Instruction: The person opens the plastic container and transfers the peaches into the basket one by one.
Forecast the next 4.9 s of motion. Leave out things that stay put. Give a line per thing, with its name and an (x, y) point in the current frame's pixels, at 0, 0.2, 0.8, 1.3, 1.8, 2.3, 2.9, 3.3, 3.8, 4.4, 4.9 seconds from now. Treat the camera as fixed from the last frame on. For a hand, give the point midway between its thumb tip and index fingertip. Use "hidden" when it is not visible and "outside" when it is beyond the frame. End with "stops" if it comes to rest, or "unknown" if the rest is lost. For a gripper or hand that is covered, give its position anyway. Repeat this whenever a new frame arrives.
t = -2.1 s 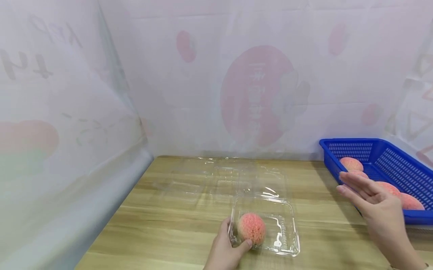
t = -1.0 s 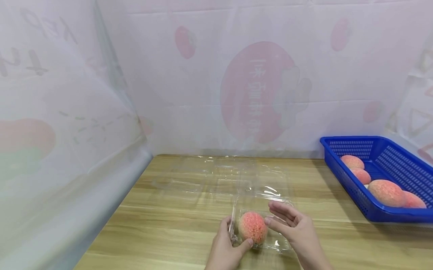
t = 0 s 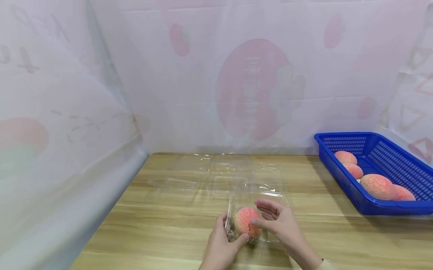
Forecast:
right hand: (249, 210) (246, 211) (240, 217) (238, 217) (237, 217) (237, 217) (237, 217) (237, 217) (237, 217) (238, 217) (240, 211)

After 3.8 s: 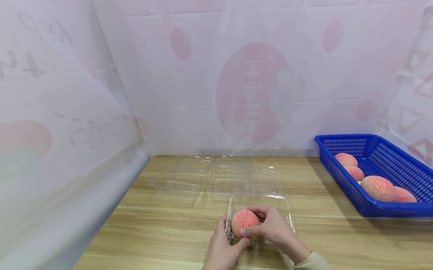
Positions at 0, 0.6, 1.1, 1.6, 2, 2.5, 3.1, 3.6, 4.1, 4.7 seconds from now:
pink peach: (245, 224) (247, 222) (249, 217) (251, 215) (251, 214) (253, 213) (255, 208) (256, 206) (257, 205) (261, 201)
right hand: (238, 219) (239, 218) (241, 212) (243, 210) (243, 210) (245, 208) (248, 204) (249, 203) (250, 202) (256, 199)

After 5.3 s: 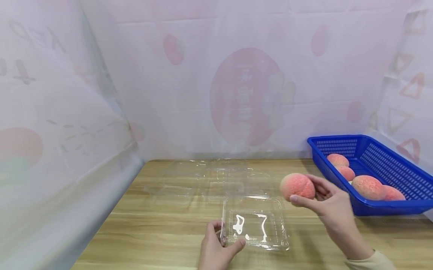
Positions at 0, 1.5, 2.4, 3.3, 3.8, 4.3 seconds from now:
pink peach: (298, 188) (398, 177) (401, 185) stops
right hand: (294, 186) (393, 169) (398, 179) unknown

